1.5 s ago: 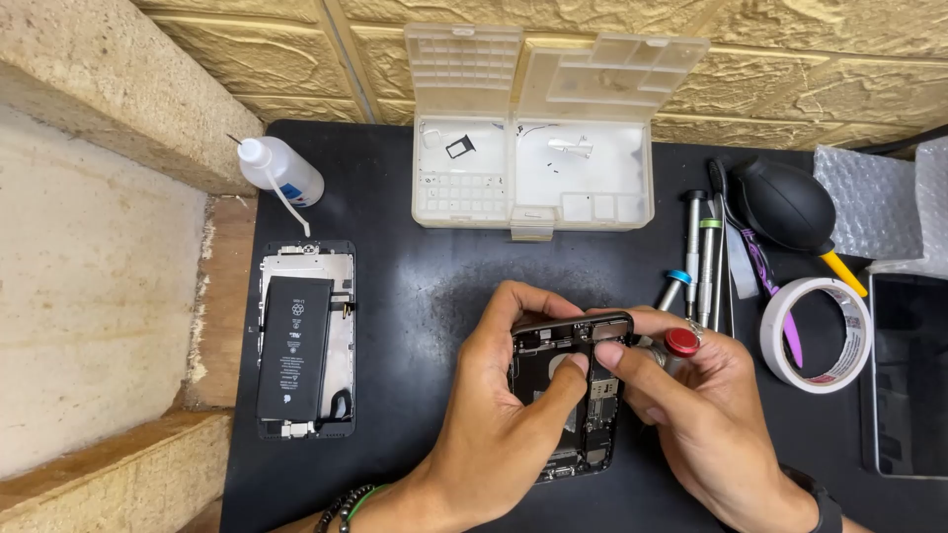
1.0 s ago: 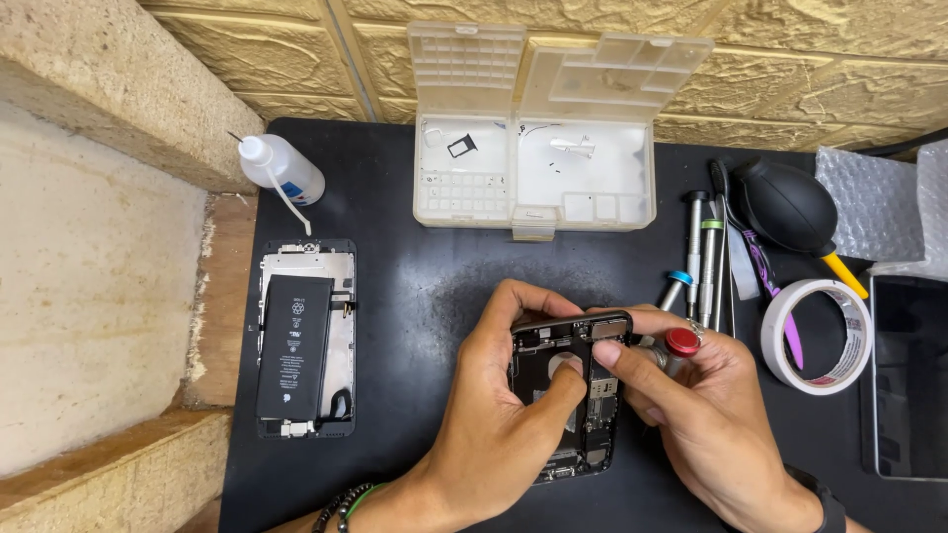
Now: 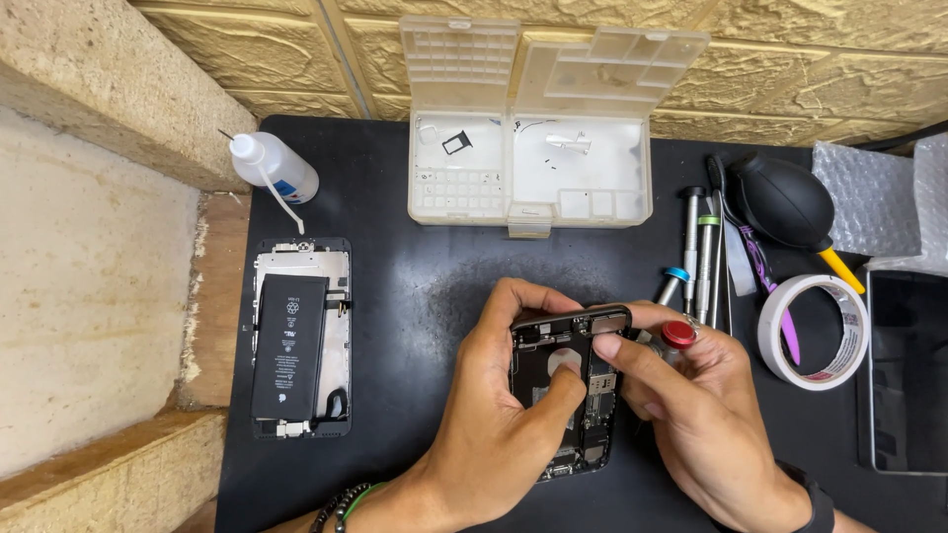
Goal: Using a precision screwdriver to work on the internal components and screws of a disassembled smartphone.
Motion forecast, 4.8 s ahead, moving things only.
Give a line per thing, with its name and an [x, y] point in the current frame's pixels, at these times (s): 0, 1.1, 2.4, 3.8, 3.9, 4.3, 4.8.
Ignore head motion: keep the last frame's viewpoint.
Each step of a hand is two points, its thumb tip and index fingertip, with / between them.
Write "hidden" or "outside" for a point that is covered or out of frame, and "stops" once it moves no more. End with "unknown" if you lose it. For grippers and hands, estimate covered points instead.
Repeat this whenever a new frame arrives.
opened smartphone rear housing: [573, 391] [562, 393] [564, 393] [534, 368] stops
red-capped precision screwdriver: [662, 342] [659, 345] [659, 341] [788, 237] [760, 239] [698, 230] [662, 249]
left hand: [566, 351]/[569, 320] [578, 337]/[564, 321] [575, 333]/[567, 318] [513, 305]/[537, 262] [498, 299]/[524, 260] [476, 300]/[500, 260] [482, 300]/[498, 259]
right hand: [606, 344]/[602, 329] [611, 340]/[595, 332] [613, 339]/[598, 326] [841, 203]/[871, 176] [800, 201]/[831, 170] [729, 179]/[733, 164] [674, 187]/[669, 172]

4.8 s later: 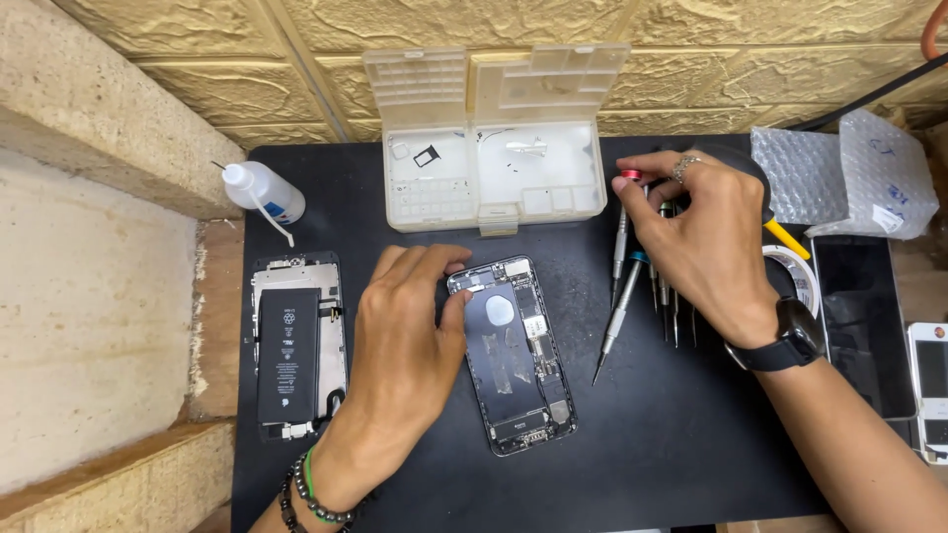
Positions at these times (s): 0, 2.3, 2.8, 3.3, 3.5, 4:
red-capped precision screwdriver: [622, 237] [598, 235] stops
left hand: [460, 296]/[472, 257] [404, 231]/[407, 237] [406, 231]/[409, 244] [419, 236]/[421, 244] [425, 238]/[428, 242] [436, 238]/[407, 284]

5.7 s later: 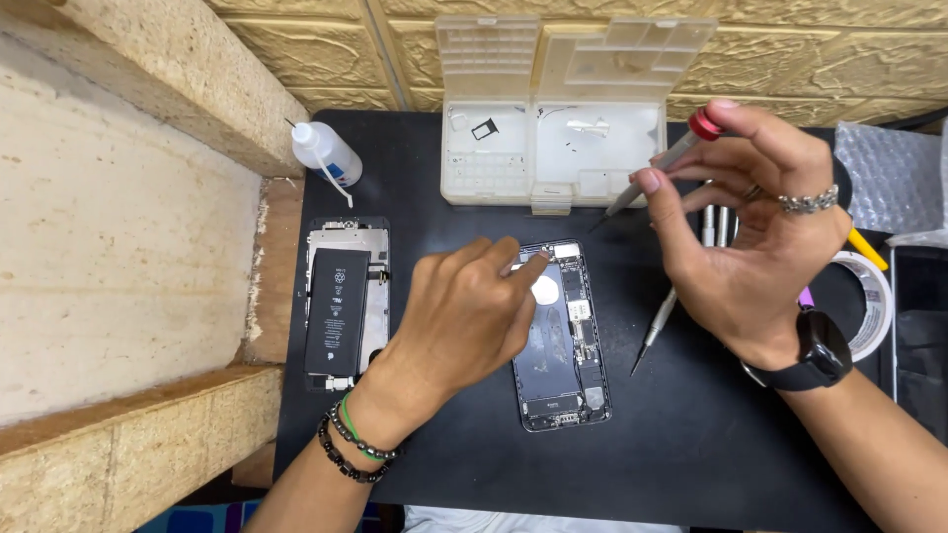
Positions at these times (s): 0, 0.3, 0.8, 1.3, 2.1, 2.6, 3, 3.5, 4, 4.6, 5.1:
red-capped precision screwdriver: [652, 173] [605, 189] [619, 210] [627, 196] [628, 195] [607, 232] [621, 210] [577, 240] [504, 256] [508, 251] [623, 162]
left hand: [514, 282]/[536, 266] [525, 284]/[541, 258] [523, 289]/[543, 255] [513, 261]/[525, 246] [407, 206]/[452, 191] [347, 191]/[395, 174] [373, 210]/[407, 183] [367, 222]/[403, 201] [373, 235]/[390, 222] [378, 234]/[392, 222] [469, 241]/[484, 219]
right hand: [644, 164]/[719, 113] [599, 186]/[660, 142] [612, 203]/[676, 174] [620, 192]/[687, 163] [612, 194]/[681, 160] [592, 230]/[661, 214] [608, 205]/[675, 182] [557, 243]/[618, 188] [484, 267]/[526, 221] [487, 266]/[529, 218] [614, 152]/[648, 157]

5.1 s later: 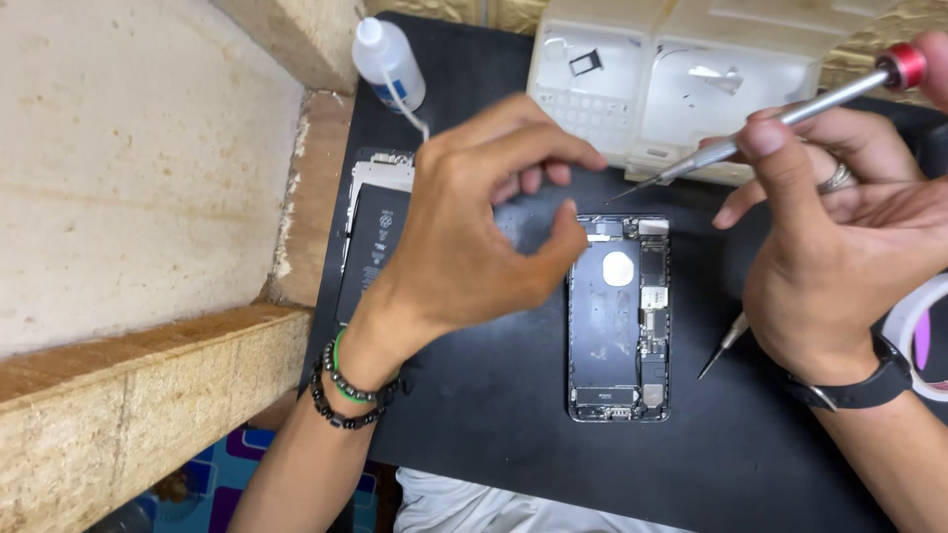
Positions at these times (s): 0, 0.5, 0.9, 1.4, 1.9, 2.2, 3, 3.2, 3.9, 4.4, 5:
red-capped precision screwdriver: [770, 127] [805, 122] [808, 122] [805, 122] [807, 121] [811, 126] [811, 127] [812, 125] [844, 128] [775, 169] [760, 184]
left hand: [572, 203]/[601, 177] [646, 214]/[638, 192] [641, 204]/[636, 193] [638, 201]/[638, 194] [633, 197]/[635, 196] [634, 196]/[635, 195] [636, 198]/[634, 194] [635, 198]/[634, 193] [612, 204]/[613, 204] [599, 267]/[633, 226] [546, 224]/[569, 213]
right hand: [760, 113]/[810, 124] [793, 108]/[804, 136] [796, 106]/[802, 145] [801, 98]/outside [801, 101]/outside [789, 109]/outside [783, 109]/outside [781, 109]/outside [817, 110]/outside [748, 159]/[896, 116] [723, 177]/[867, 130]

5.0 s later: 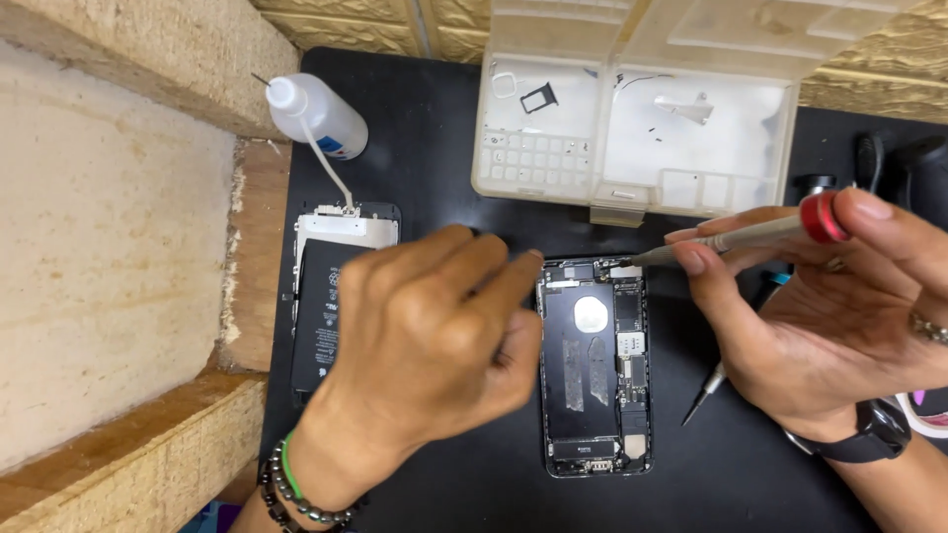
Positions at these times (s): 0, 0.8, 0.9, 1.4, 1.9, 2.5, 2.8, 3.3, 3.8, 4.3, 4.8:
opened smartphone rear housing: [594, 364] [594, 364] [594, 364] [594, 364] [597, 372] [600, 384] [600, 382] [592, 360] [592, 360] [597, 359] [601, 358]
red-capped precision screwdriver: [729, 241] [723, 221] [725, 224] [737, 208] [729, 221] [726, 221] [708, 232] [666, 249] [669, 253] [729, 228] [722, 229]
left hand: [493, 295]/[518, 281] [587, 510]/[505, 271] outside/[469, 282] [591, 504]/[545, 297] [588, 510]/[573, 293] [590, 528]/[558, 283] [597, 486]/[553, 277] [540, 367]/[503, 265] [537, 362]/[509, 270] [520, 335]/[556, 273] [515, 339]/[559, 269]
right hand: [691, 225]/[845, 195] [671, 211]/[742, 228] [676, 209]/[748, 228] [709, 191]/[891, 149] [698, 205]/[867, 172] [700, 218]/[867, 184] [674, 237]/[832, 201] [643, 247]/[772, 225] [644, 253]/[770, 221] [707, 219]/[855, 179] [702, 225]/[848, 198]

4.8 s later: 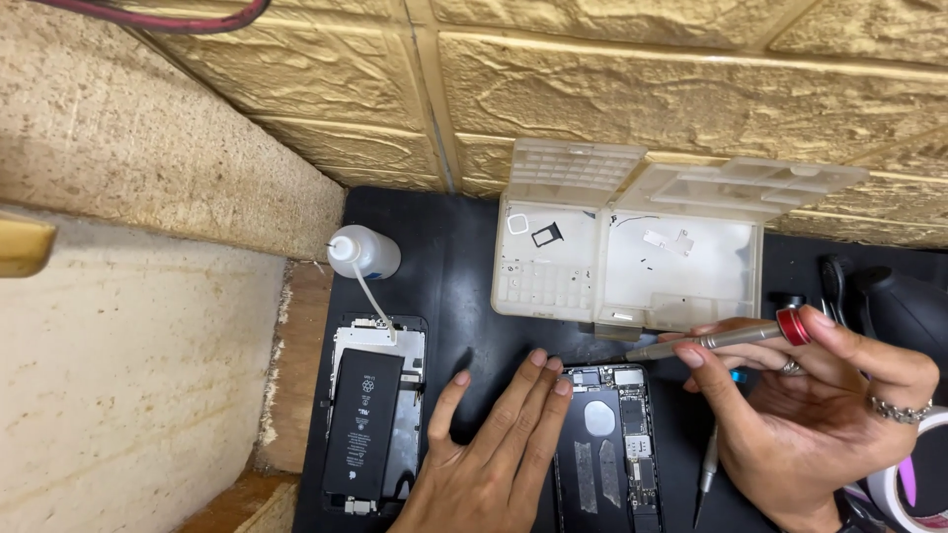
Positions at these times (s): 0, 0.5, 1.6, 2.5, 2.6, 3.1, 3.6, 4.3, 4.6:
opened smartphone rear housing: [607, 462] [623, 482] [640, 507] [638, 502] [638, 499] [638, 499] [640, 500] [646, 513] [648, 515]
red-capped precision screwdriver: [705, 342] [701, 355] [661, 387] [651, 400] [650, 403] [640, 421] [626, 426] [612, 448] [598, 439]
left hand: [529, 446]/[566, 380] [567, 511]/[562, 384] outside/[552, 383] outside/[556, 388] outside/[557, 388] outside/[561, 388] outside/[559, 388] outside/[563, 399] outside/[566, 402]
right hand: [688, 337]/[806, 325] [672, 341]/[751, 377] [737, 404]/[663, 374] [710, 438]/[652, 387] [685, 454]/[655, 390] [666, 449]/[670, 418] [651, 460]/[638, 415] [612, 475]/[625, 471] [599, 456]/[613, 449]

